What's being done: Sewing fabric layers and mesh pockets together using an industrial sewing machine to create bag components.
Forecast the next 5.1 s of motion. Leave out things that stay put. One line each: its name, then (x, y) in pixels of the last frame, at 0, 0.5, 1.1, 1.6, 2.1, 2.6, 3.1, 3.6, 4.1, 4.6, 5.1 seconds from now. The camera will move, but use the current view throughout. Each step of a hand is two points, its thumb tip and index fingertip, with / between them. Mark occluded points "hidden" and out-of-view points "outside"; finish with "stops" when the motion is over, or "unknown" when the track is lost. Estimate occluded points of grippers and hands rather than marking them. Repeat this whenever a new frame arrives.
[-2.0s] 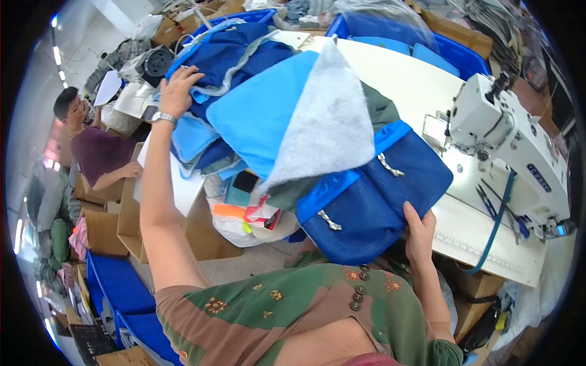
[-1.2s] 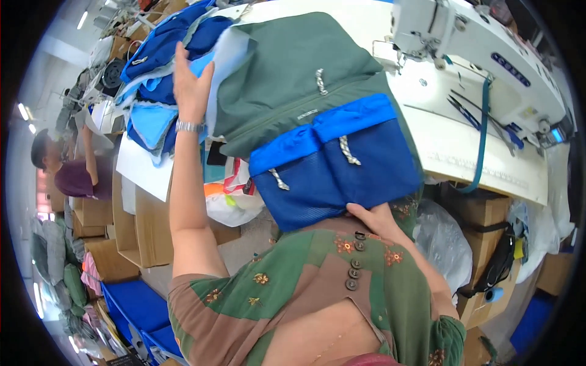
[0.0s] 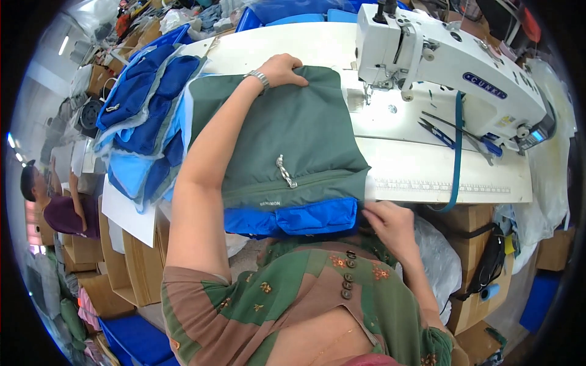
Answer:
green padded bag panel with blue mesh pockets and lining: (279, 160) (282, 188) (299, 179) (240, 187) (300, 199) (282, 209) (283, 231) (315, 258) (317, 265) (319, 245) (291, 245)
left hand: (305, 81)/(294, 68) (268, 121)/(264, 97) (234, 215)/(230, 187) (163, 114)/(181, 78) (263, 181)/(286, 150) (240, 211)/(261, 179) (210, 200)/(218, 170) (268, 265)/(308, 272) (276, 255)/(306, 253) (281, 246)/(306, 251) (255, 229)/(274, 212)
right hand: (366, 211)/(368, 203) (356, 121)/(354, 88) (420, 115)/(423, 101) (339, 247)/(335, 226) (377, 172)/(384, 147) (342, 166)/(312, 141) (407, 211)/(374, 177) (386, 263)/(370, 255) (366, 228)/(357, 223) (376, 184)/(365, 179) (263, 206)/(271, 183)

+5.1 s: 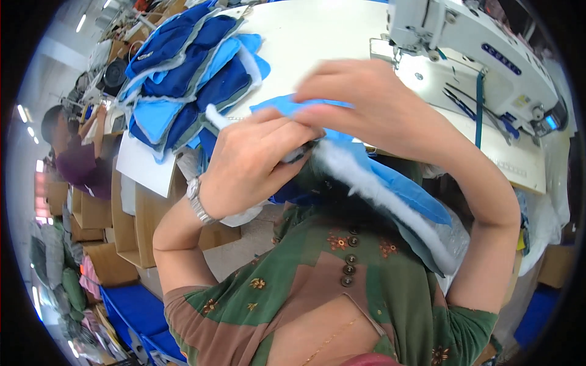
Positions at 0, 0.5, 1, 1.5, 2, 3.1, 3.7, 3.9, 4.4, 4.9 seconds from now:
green padded bag panel with blue mesh pockets and lining: (325, 174) (347, 152) (344, 142) (346, 152) (346, 164) (338, 167) (335, 162) (334, 165) (298, 167) (183, 85)
left hand: (287, 159)/(311, 136) (330, 124)/(342, 107) (327, 123)/(353, 104) (328, 139)/(352, 123) (343, 155)/(348, 141) (342, 151)/(344, 129) (339, 147)/(336, 139) (337, 149)/(337, 143) (259, 137)/(261, 128) unknown
right hand: (302, 125)/(309, 109) (411, 152)/(402, 123) (385, 137)/(393, 119) (374, 158)/(381, 141) (376, 157)/(380, 151) (360, 146)/(363, 139) (367, 141)/(371, 136) (361, 147)/(363, 137) (278, 138)/(292, 134) outside/(154, 7)

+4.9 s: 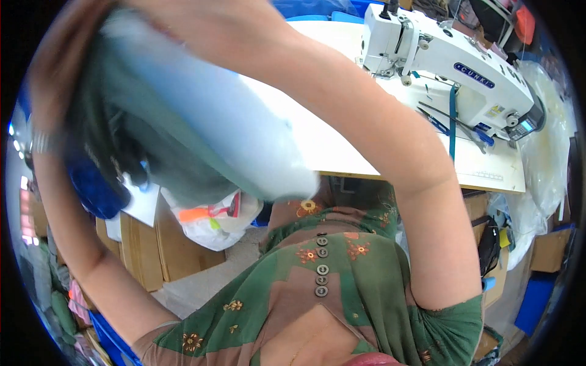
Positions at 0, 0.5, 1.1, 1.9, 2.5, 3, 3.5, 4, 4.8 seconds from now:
green padded bag panel with blue mesh pockets and lining: (169, 124) (284, 117) (282, 106) (283, 101) (282, 103) (282, 99) (284, 103) (290, 107) (294, 104)
right hand: (132, 23)/(141, 40) (360, 110)/(361, 116) (362, 109)/(368, 113) (368, 135)/(359, 124) (361, 153)/(356, 130) (358, 144)/(355, 132) (361, 143)/(362, 134) (376, 127)/(377, 120) (375, 122)/(377, 117)

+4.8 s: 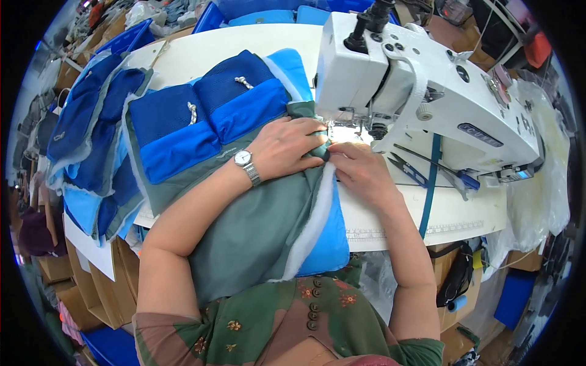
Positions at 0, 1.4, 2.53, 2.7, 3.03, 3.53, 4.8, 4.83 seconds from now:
green padded bag panel with blue mesh pockets and lining: (233, 151) (244, 181) (244, 158) (244, 158) (245, 159) (243, 167) (238, 165) (238, 165)
left hand: (316, 163)/(320, 141) (282, 218)/(295, 201) (295, 190)/(306, 174) (298, 193)/(311, 175) (296, 189)/(318, 179) (291, 191)/(321, 181) (294, 196)/(321, 186) (295, 196)/(321, 186)
right hand: (335, 168)/(338, 164) (342, 201)/(331, 186) (310, 225)/(304, 217) (311, 226)/(301, 217) (315, 229)/(303, 218) (344, 256)/(332, 213) (340, 204)/(333, 188) (339, 204)/(333, 188)

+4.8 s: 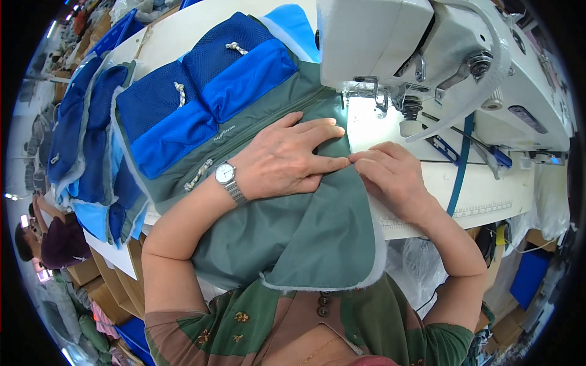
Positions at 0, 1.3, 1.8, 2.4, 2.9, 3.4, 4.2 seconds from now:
green padded bag panel with blue mesh pockets and lining: (243, 146) (241, 149) (247, 146) (248, 133) (248, 118) (248, 121) (246, 111)
left hand: (311, 175)/(341, 162) (317, 179)/(347, 158) (322, 178)/(349, 157) (321, 161)/(346, 143) (316, 145)/(340, 130) (316, 143)/(342, 130) (310, 132)/(334, 121)
right hand: (361, 180)/(354, 164) (370, 174)/(364, 164) (372, 172)/(366, 163) (369, 157)/(362, 149) (362, 145)/(351, 133) (364, 149)/(355, 140) (359, 141)/(349, 127)

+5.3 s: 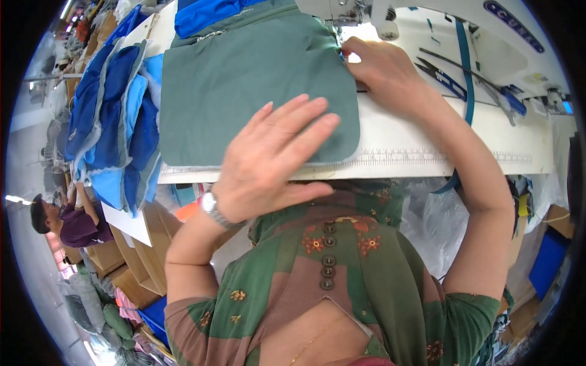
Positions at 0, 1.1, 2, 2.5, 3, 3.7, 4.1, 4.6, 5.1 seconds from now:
green padded bag panel with blue mesh pockets and lining: (252, 55) (253, 61) (253, 69) (254, 72) (250, 80) (248, 89) (252, 79) (270, 58) (241, 61)
left hand: (311, 169)/(322, 108) (251, 146)/(281, 106) (316, 157)/(327, 148) (323, 160)/(329, 155) (318, 161)/(331, 153) (318, 153)/(324, 148) (307, 165)/(319, 154) (312, 131)/(314, 111) (331, 142)/(337, 111)
right hand: (355, 73)/(348, 68) (341, 162)/(333, 148) (334, 176)/(338, 164) (337, 175)/(339, 162) (355, 162)/(353, 151) (345, 153)/(349, 148) (341, 164)/(345, 161) (325, 182)/(330, 176) (345, 176)/(346, 168)

